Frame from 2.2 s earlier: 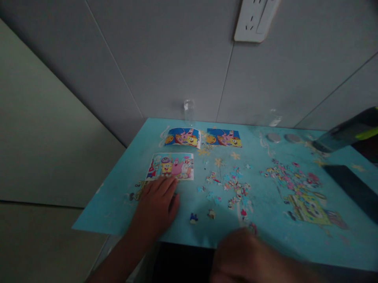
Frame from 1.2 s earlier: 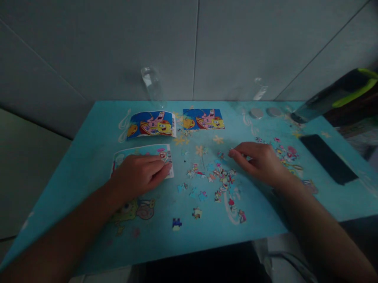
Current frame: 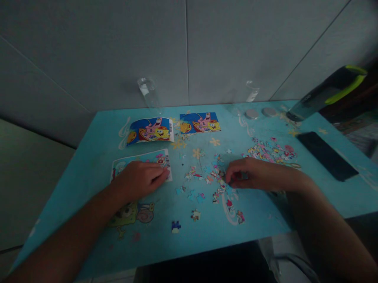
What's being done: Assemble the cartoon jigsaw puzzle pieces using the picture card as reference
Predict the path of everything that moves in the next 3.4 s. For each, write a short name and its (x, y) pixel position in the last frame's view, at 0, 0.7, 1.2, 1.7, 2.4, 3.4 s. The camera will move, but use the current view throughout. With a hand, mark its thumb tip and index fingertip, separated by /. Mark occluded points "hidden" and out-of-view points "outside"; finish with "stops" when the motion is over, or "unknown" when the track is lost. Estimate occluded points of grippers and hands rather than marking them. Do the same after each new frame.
left hand: (166, 174)/(161, 178) (166, 173)/(156, 180) (166, 176)/(158, 181) (164, 177)/(155, 184) (164, 174)/(156, 182) (173, 171)/(184, 160)
right hand: (233, 187)/(228, 186) (229, 186)/(227, 186) (229, 185)/(227, 186) (228, 157)/(227, 159) (224, 163)/(226, 161) (218, 159)/(214, 158)

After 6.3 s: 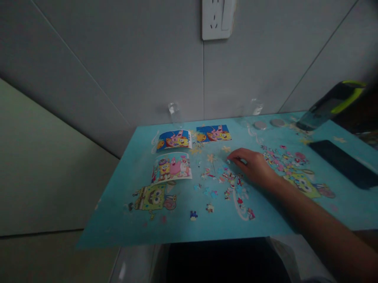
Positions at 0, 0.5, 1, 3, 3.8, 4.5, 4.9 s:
small light-blue jigsaw piece: (229, 161) (227, 161) (236, 155) (228, 164) (230, 161) (229, 165) hidden
right hand: (234, 160)/(227, 161) (233, 161)/(227, 162) (241, 157)/(235, 157) (234, 166)/(227, 165) (235, 165)/(229, 165) (233, 168)/(228, 168) (233, 170)/(229, 169)

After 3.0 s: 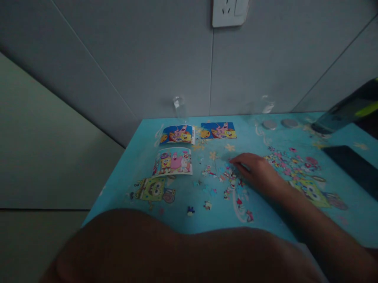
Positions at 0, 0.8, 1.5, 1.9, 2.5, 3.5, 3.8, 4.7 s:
right hand: (237, 165)/(229, 164) (237, 164)/(231, 163) (235, 167)/(230, 167) (234, 169)/(230, 168) (235, 172)/(230, 169) (234, 173)/(229, 169) (234, 172)/(229, 169) (245, 167)/(237, 170)

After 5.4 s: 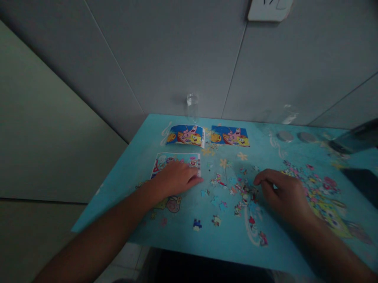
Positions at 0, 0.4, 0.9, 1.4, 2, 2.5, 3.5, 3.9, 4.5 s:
small light-blue jigsaw piece: (243, 171) (243, 171) (243, 171) (256, 168) (257, 167) (257, 168) (257, 165) (258, 169) (257, 166)
right hand: (264, 181)/(256, 184) (264, 181)/(256, 184) (264, 181)/(255, 185) (274, 173)/(264, 171) (277, 169)/(265, 166) (262, 174)/(257, 173) (263, 171)/(257, 167) (262, 171)/(259, 170) (265, 168)/(258, 166)

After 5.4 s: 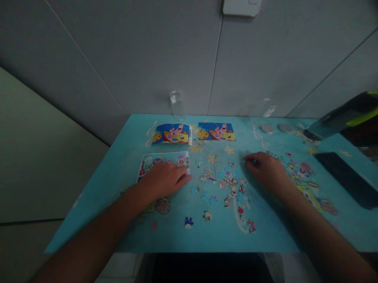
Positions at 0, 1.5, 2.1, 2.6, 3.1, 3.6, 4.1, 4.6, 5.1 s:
small light-blue jigsaw piece: (243, 160) (231, 164) stops
right hand: (249, 163)/(244, 160) (245, 166)/(239, 165) (242, 168)/(237, 167) (242, 168)/(236, 167) (240, 170)/(235, 167) (240, 170)/(234, 168) (240, 170)/(235, 169) (243, 166)/(237, 165) (244, 165)/(238, 163)

